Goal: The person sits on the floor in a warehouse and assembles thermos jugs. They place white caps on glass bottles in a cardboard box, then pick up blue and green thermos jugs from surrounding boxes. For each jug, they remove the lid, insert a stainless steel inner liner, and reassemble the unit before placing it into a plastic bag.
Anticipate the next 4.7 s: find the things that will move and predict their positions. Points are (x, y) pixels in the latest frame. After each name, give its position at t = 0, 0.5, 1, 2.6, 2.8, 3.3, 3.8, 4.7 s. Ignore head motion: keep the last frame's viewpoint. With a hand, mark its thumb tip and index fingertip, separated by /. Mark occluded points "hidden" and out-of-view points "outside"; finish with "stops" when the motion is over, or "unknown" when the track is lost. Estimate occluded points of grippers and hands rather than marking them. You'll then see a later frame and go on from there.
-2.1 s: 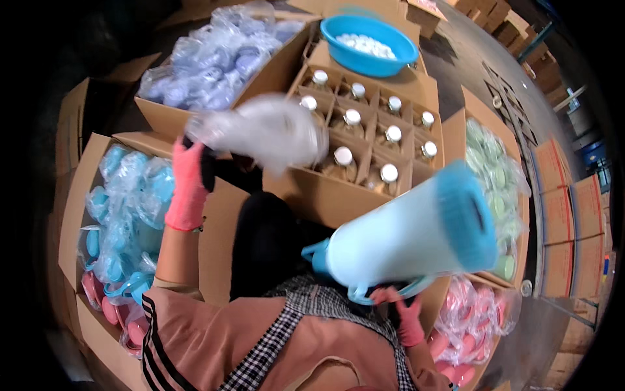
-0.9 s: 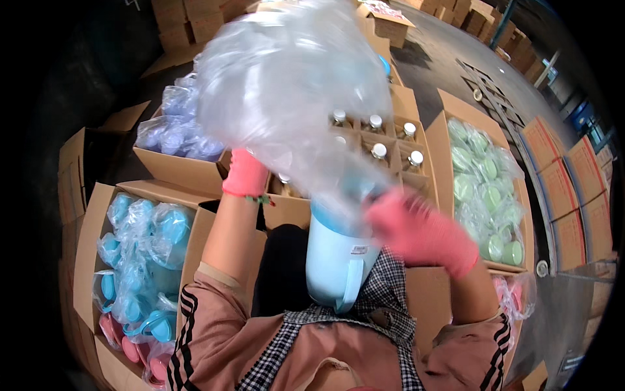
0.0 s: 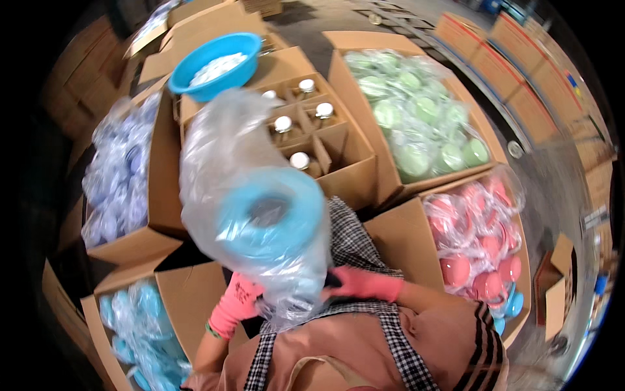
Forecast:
blue thermos jug: (278, 239) (365, 217) (337, 216) (488, 194) (511, 196) (525, 170) (482, 130) (503, 166)
clear plastic bag: (252, 200) (275, 166) (301, 188) (464, 186) (495, 183) (502, 147) (435, 122) (476, 150)
green thermos jug: (413, 159) (413, 159) (413, 159) (417, 166) (437, 141) (366, 83) (252, 200) (359, 333)
clear plastic bag: (415, 150) (415, 150) (415, 150) (414, 158) (425, 143) (302, 73) (201, 200) (292, 322)
left hand: (261, 301)/(265, 281) (265, 271)/(269, 256) (263, 235)/(286, 233) (411, 136)/(411, 141) (409, 116)/(412, 121) (67, 76)/(81, 56) unknown
right hand: (321, 296)/(320, 285) (329, 234)/(326, 207) (349, 241)/(353, 215) (448, 237)/(446, 231) (464, 237)/(462, 232) (510, 210)/(508, 207) (470, 175)/(473, 175) (472, 212)/(487, 200)

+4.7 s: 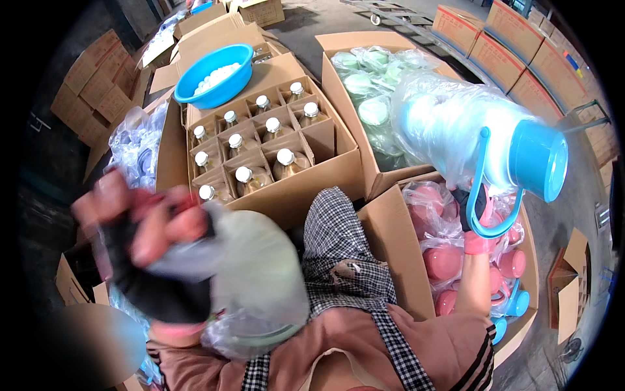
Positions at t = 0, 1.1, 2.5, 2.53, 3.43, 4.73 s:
blue thermos jug: (477, 139) (507, 160) (445, 141) (446, 143) (390, 151) (383, 133)
clear plastic bag: (454, 129) (499, 145) (440, 140) (440, 141) (372, 157) (381, 121)
green thermos jug: (252, 279) hidden hidden hidden hidden (294, 199)
clear plastic bag: (234, 283) (216, 224) stops
left hand: (104, 206)/(127, 203) (385, 137)/(390, 143) (398, 122)/(404, 128) (398, 122)/(404, 127) (394, 123)/(395, 131) (365, 133)/(366, 110)
right hand: (456, 195)/(472, 181) (508, 215)/(510, 203) (461, 160)/(460, 162) (462, 161)/(462, 163) (399, 150)/(396, 154) (433, 136)/(443, 136)

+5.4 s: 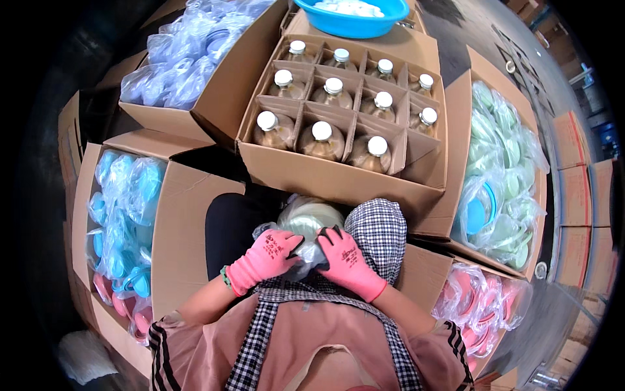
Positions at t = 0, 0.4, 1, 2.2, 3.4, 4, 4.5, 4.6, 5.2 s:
green thermos jug: (311, 227) (311, 244) (322, 219) (345, 254) (322, 237) (347, 124) (295, 206) (288, 211) (296, 224)
clear plastic bag: (303, 242) (322, 204) (286, 260) (308, 265) (259, 241) (275, 229) (269, 270) stops
round green thermos base lid: hidden hidden hidden hidden hidden (390, 15) (299, 155) (294, 157) (317, 164)
left hand: (295, 263)/(300, 241) (194, 210)/(219, 129) (271, 275)/(267, 215) (288, 280)/(291, 213) (207, 226)/(203, 210) (260, 291)/(273, 279) (239, 230)/(238, 217) (216, 151)/(225, 141) (313, 223)/(300, 165)
right hand: (317, 269)/(317, 240) (407, 243)/(426, 198) (323, 277)/(334, 248) (439, 271)/(485, 202) (393, 292)/(387, 260) (321, 242)/(341, 231) (293, 281)/(298, 271) (324, 250)/(331, 238) (395, 144)/(374, 136)

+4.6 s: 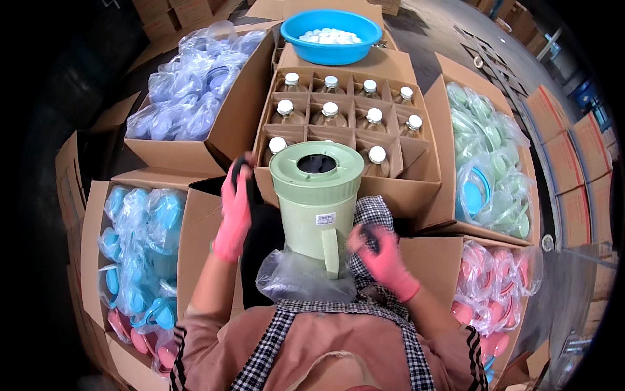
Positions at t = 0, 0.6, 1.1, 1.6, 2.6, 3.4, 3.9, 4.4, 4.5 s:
green thermos jug: (316, 215) (325, 226) (328, 208) stops
round green thermos base lid: (316, 166) (337, 170) (339, 141) (276, 124) (270, 128) (219, 126) (245, 164) (255, 150) (297, 114)
silver thermos liner with white cap: (375, 164) hidden hidden (377, 158) (401, 121) (316, 97) (327, 147) (331, 175) (331, 175)
left hand: (247, 166)/(252, 159) (346, 214)/(330, 165) (325, 215)/(326, 188) (271, 144)/(274, 137) (253, 144)/(265, 133) (263, 111)/(279, 101) (263, 162)/(285, 142) (260, 133)/(281, 120) (265, 118)/(260, 103)
right hand: (355, 242)/(358, 233) (395, 145)/(376, 143) (426, 129)/(396, 100) (377, 166)/(387, 145) (432, 84)/(442, 80) (376, 130)/(361, 130) (347, 169)/(351, 138) (344, 143)/(339, 138) (393, 92)/(348, 103)

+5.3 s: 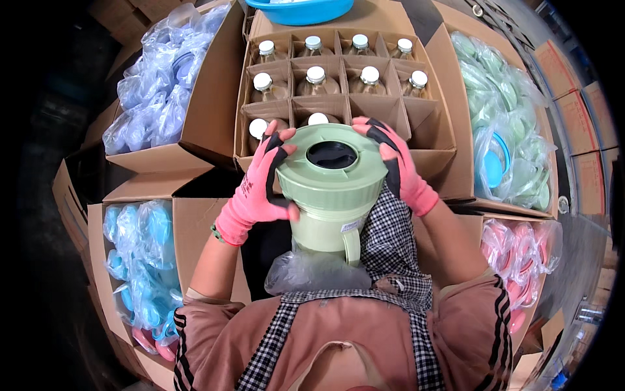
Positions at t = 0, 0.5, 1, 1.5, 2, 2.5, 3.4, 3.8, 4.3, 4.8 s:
green thermos jug: (329, 220) (329, 220) (329, 220) (325, 217) (319, 214) (333, 240) (328, 225) (328, 213) stops
clear plastic bag: (314, 274) (314, 274) (314, 274) (314, 274) (314, 274) (314, 274) (332, 277) (279, 274) (86, 175) (219, 65)
round green thermos base lid: (331, 158) (335, 167) (330, 169) (324, 164) (318, 169) (338, 212) (334, 188) (334, 161) (325, 170) (310, 179)
left hand: (306, 208)/(293, 142) (310, 227)/(304, 174) (331, 241)/(312, 185) (285, 159)/(284, 141) (267, 148)/(276, 139) (306, 152)/(332, 166) (310, 264)/(293, 240) (240, 274)/(236, 264) (89, 261)/(88, 246) (264, 270)/(260, 257)
right hand: (377, 149)/(362, 121) (364, 219)/(372, 183) (407, 113)/(389, 102) (374, 128)/(350, 128) (364, 151)/(351, 151) (349, 220)/(347, 209) (339, 258)/(338, 260) (351, 246)/(333, 248) (329, 279)/(333, 276) (339, 79)/(323, 58)

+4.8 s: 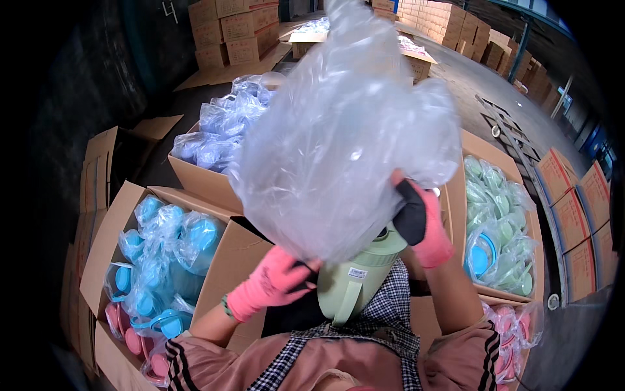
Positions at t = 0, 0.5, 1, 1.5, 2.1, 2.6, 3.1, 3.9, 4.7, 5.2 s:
green thermos jug: (353, 279) (353, 279) (353, 279) (353, 279) (353, 279) (361, 261) (356, 237) (329, 237) (173, 275) (132, 265)
clear plastic bag: (342, 147) (355, 138) (374, 144) (356, 142) (361, 210) (376, 237) (360, 215) (309, 225) (161, 273) (128, 287)
round green thermos base lid: (385, 239) (385, 239) (385, 239) (385, 239) (385, 239) (366, 223) (340, 162) (246, 202) hidden hidden
left hand: (309, 283)/(317, 267) (330, 216)/(340, 186) (369, 166)/(360, 140) (301, 131)/(294, 128) (311, 230)/(315, 223) (343, 254)/(351, 240) (299, 283)/(312, 275) (336, 304)/(343, 281) (201, 302)/(196, 289) (140, 307)/(148, 280)
right hand: (398, 174)/(389, 164) (387, 144)/(386, 140) (390, 148)/(389, 136) (432, 167)/(421, 154) (404, 277)/(401, 263) (334, 313)/(336, 308) (399, 264)/(399, 245) (389, 255)/(400, 228) (126, 241)/(129, 216) (153, 216)/(151, 228)

